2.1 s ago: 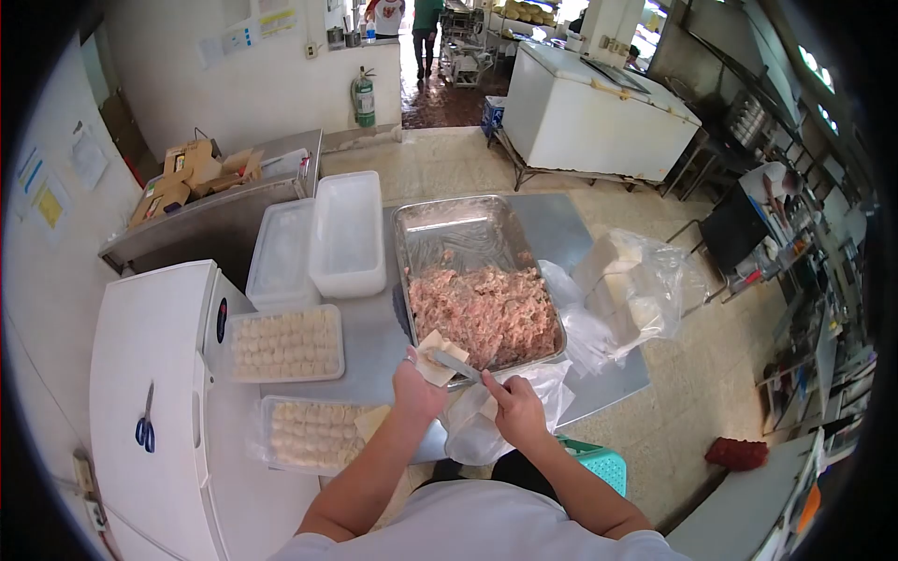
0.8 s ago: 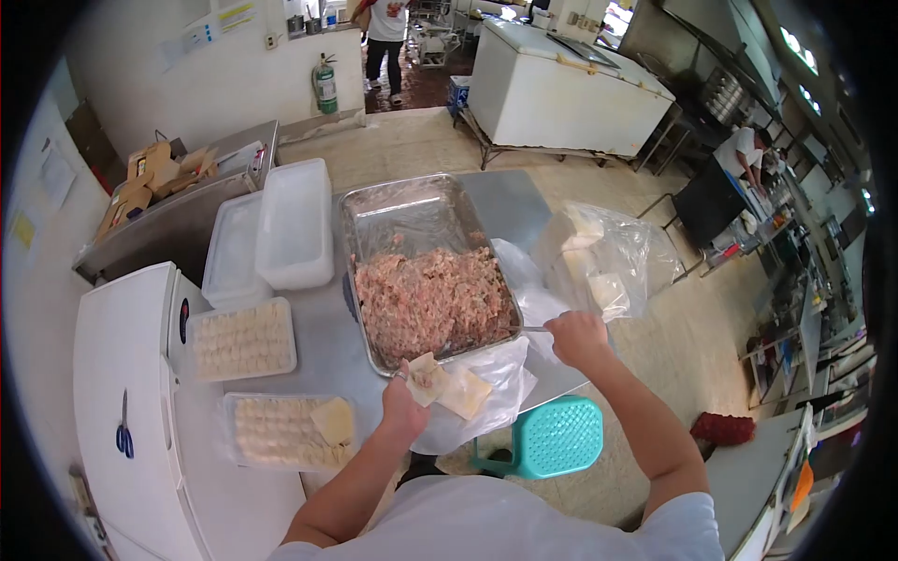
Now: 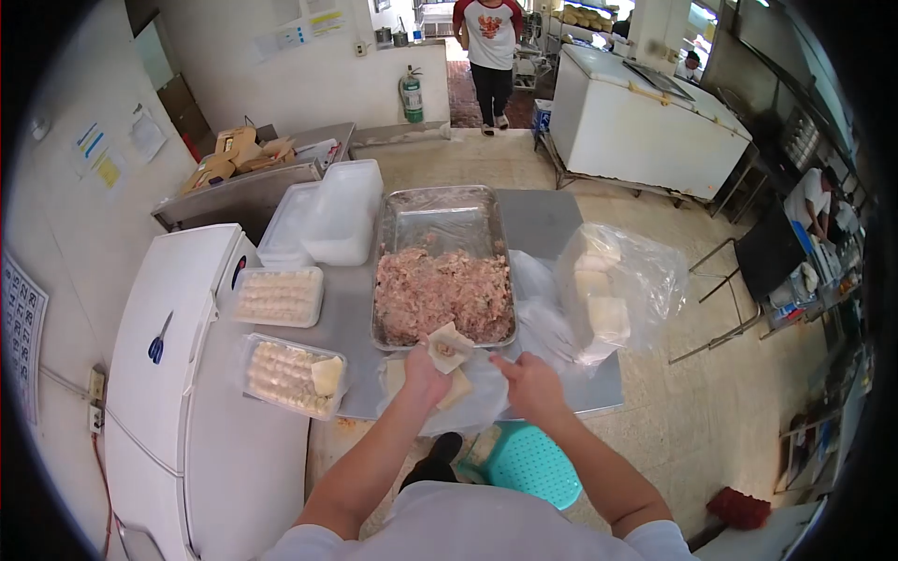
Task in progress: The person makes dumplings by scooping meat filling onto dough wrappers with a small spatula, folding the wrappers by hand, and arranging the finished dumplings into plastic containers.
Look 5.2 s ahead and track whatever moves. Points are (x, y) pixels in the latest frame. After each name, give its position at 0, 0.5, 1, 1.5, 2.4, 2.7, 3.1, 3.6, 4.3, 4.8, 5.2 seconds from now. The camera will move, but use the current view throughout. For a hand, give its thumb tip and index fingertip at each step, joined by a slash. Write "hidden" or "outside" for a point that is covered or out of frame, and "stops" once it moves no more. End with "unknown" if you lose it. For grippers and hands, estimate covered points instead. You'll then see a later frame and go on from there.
small metal spatula: (477, 352) (438, 343) (439, 341) (462, 326) (450, 307) (417, 304) (403, 316) (398, 332) (469, 291) (514, 304) (476, 331)
dumpling wrapper with filling: (448, 348) (422, 324) (420, 313) (423, 316) (416, 350) (379, 338) (328, 358) (276, 387) hidden hidden hidden
left hand: (421, 336)/(446, 330) (403, 311)/(425, 311) (420, 337)/(425, 328) (431, 328)/(433, 317) (429, 361)/(430, 361) (397, 338)/(394, 345) (343, 359)/(342, 360) (282, 388)/(276, 393) (344, 367)/(342, 363) (459, 376)/(457, 375) (455, 378)/(455, 372)
right hand: (511, 379)/(495, 361) (474, 375)/(458, 355) (456, 368)/(448, 349) (458, 352)/(470, 339) (439, 350)/(441, 351) (415, 345)/(415, 348) (407, 351)/(407, 354) (404, 358)/(408, 373) (470, 323)/(469, 334) (517, 334)/(513, 345) (484, 356)/(482, 366)

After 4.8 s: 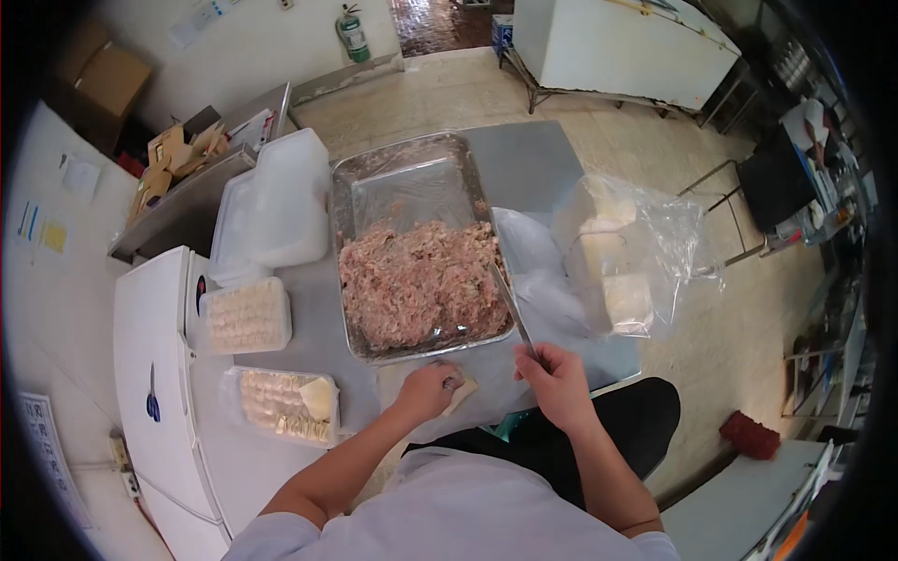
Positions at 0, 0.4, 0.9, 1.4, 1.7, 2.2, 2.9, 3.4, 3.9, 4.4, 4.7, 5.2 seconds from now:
small metal spatula: (514, 311) (469, 338) (474, 338) (450, 345) (463, 345) (508, 319) (461, 335) (425, 330) (414, 332) (439, 313) (450, 301) (448, 318)
dumpling wrapper with filling: hidden hidden hidden (442, 389) (408, 381) (378, 362) (382, 340) (385, 315) (385, 314) (394, 313) (398, 313) (408, 314)
left hand: (458, 384)/(456, 381) (454, 389)/(453, 381) (459, 390)/(456, 382) (439, 380)/(444, 376) (391, 375)/(402, 372) (352, 348)/(371, 344) (354, 326)/(379, 318) (357, 302)/(382, 290) (355, 299)/(383, 289) (361, 303)/(388, 292) (368, 301)/(393, 293) (374, 297)/(405, 291)
right hand: (522, 354)/(518, 364) (484, 371)/(483, 378) (482, 371)/(482, 377) (453, 384)/(454, 386) (461, 386)/(465, 391) (546, 332)/(536, 322) (492, 349)/(485, 336) (469, 373)/(450, 347) (459, 372)/(442, 349) (472, 344)/(456, 324) (481, 335)/(467, 315) (493, 359)/(476, 337)

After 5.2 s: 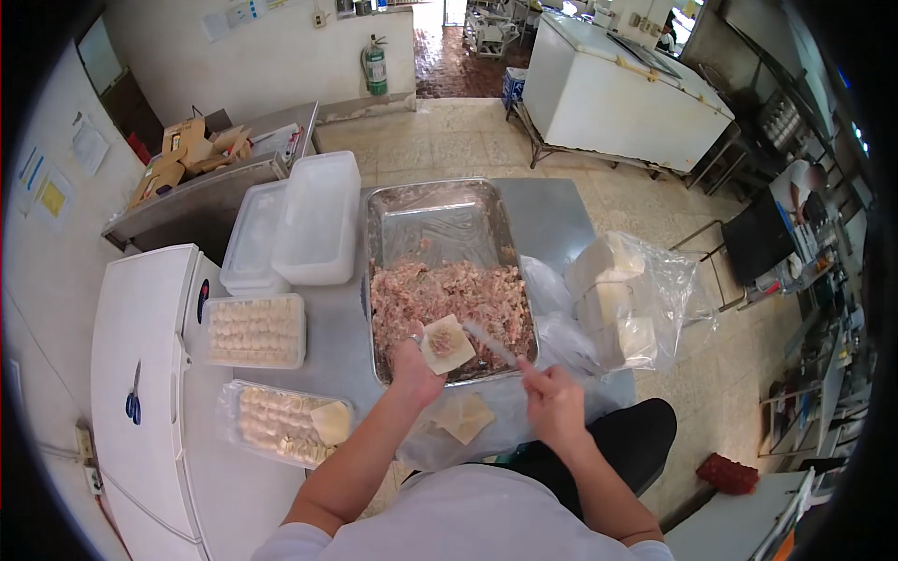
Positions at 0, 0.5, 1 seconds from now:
small metal spatula: (495, 346) (481, 375) (475, 378)
dumpling wrapper with filling: (446, 344) (458, 341) (421, 364)
left hand: (415, 324)/(445, 321) (436, 332)/(454, 332) (444, 379)/(434, 366)
right hand: (533, 385)/(521, 364) (497, 406)/(487, 388) (527, 402)/(517, 382)

